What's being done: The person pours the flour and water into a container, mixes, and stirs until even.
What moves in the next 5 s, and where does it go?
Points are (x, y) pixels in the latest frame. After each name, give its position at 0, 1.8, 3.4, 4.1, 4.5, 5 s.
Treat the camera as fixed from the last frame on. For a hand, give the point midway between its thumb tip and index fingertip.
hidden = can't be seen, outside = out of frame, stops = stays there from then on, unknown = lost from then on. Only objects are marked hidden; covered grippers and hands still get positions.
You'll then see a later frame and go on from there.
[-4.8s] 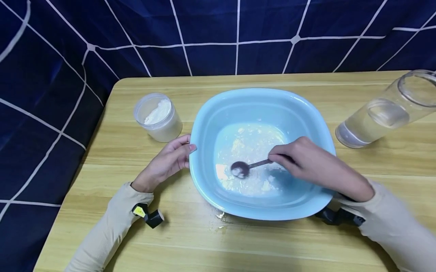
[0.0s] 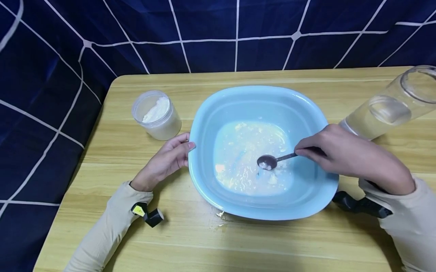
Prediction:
dark brown spoon: (284, 158) hidden (295, 135) (302, 137) (301, 142) (301, 161)

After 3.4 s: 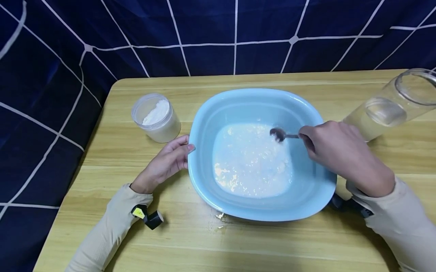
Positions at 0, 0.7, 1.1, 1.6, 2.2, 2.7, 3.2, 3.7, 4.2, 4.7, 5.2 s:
dark brown spoon: (293, 136) (300, 138) (299, 143) (299, 162) (297, 160) (279, 163) (265, 160) (263, 161) (286, 127) (246, 146) (250, 131)
right hand: (313, 141) (317, 147) (317, 151) (321, 160) (319, 159) (305, 158) (292, 160) (286, 163) (301, 133) (266, 144) (268, 131)

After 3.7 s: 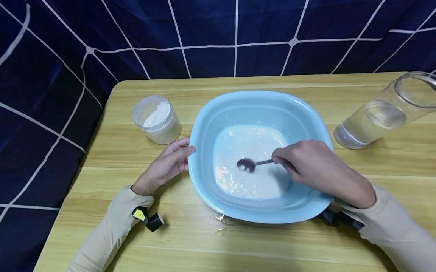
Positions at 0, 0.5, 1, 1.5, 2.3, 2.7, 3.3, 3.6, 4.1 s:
dark brown spoon: (263, 162) (286, 129) (246, 147) (250, 133) (263, 129) (259, 136) (241, 137) (253, 127) hidden
right hand: (286, 164) (301, 135) (266, 146) (268, 132) (280, 131) (277, 135) (259, 136) (269, 130) unknown

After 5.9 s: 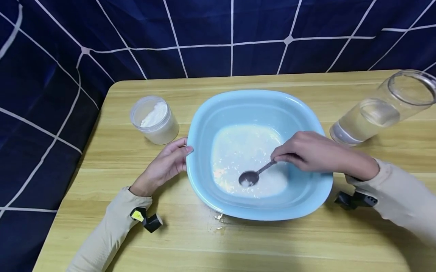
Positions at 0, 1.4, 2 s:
dark brown spoon: (264, 168) (244, 161) hidden
right hand: (283, 161) (264, 164) unknown

